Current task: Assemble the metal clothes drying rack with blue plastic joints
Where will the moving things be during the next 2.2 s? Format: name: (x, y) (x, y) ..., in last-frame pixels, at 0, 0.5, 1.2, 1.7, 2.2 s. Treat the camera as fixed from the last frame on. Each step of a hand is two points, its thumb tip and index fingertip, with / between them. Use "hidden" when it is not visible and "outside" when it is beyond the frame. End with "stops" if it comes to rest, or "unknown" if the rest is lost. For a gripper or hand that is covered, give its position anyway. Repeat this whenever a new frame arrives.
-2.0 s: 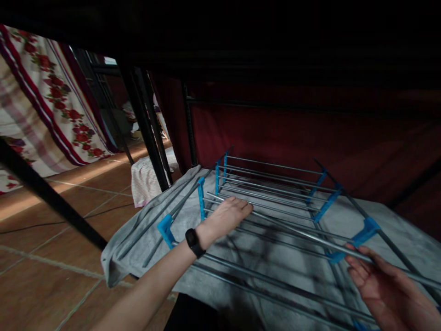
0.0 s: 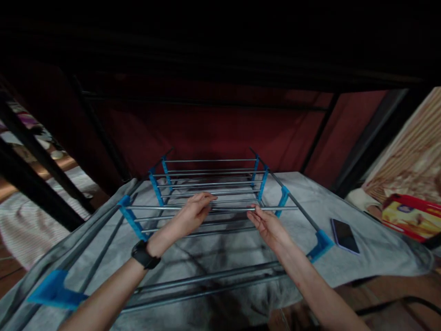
silver metal rod: (217, 209) (208, 203) (203, 203) stops
left hand: (208, 208)/(218, 199) (279, 200)/(279, 200) stops
right hand: (255, 207)/(257, 210) (255, 196)/(251, 198) (292, 206)/(285, 203) unknown

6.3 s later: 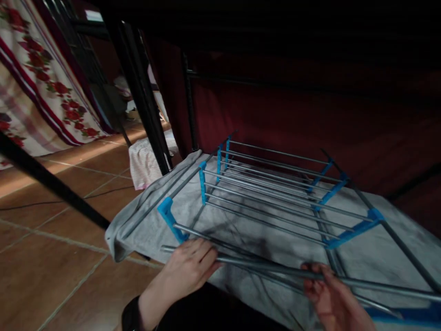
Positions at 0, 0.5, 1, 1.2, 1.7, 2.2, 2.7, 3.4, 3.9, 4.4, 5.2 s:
metal drying rack with blue joints: (265, 210) (265, 210) (265, 210) (265, 210) (265, 210) (265, 210) (265, 210) (265, 210) (265, 199) stops
silver metal rod: (296, 272) (289, 265) (281, 259) (281, 259) (284, 256) (301, 265) (294, 264) (274, 250) (277, 248) (269, 241) (271, 244)
left hand: (218, 261)/(212, 262) (246, 243)/(242, 245) (230, 236)/(224, 236) (231, 237)/(225, 237) (242, 241)/(235, 236) (264, 256)/(255, 249) (253, 250)/(246, 244) (270, 250)/(287, 252) (277, 255)/(288, 251) (265, 245)/(278, 242) (270, 250)/(281, 246)

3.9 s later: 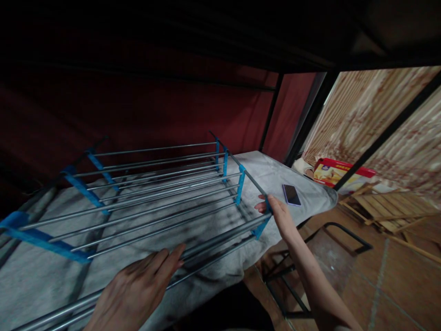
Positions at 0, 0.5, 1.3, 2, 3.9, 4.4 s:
metal drying rack with blue joints: (169, 207) (168, 208) (168, 209) (169, 208) (173, 210) (149, 224)
silver metal rod: (172, 259) (170, 254) (170, 257) (170, 256) (170, 257) (188, 257)
left hand: (173, 266)/(186, 250) (164, 263)/(181, 247) (170, 265)/(184, 248) (170, 266)/(183, 248) (170, 264)/(183, 248) outside/(29, 312)
right hand: (270, 194)/(260, 199) (268, 197)/(257, 205) (269, 197)/(257, 201) (271, 196)/(256, 202) (273, 197)/(258, 202) (238, 250)/(226, 233)

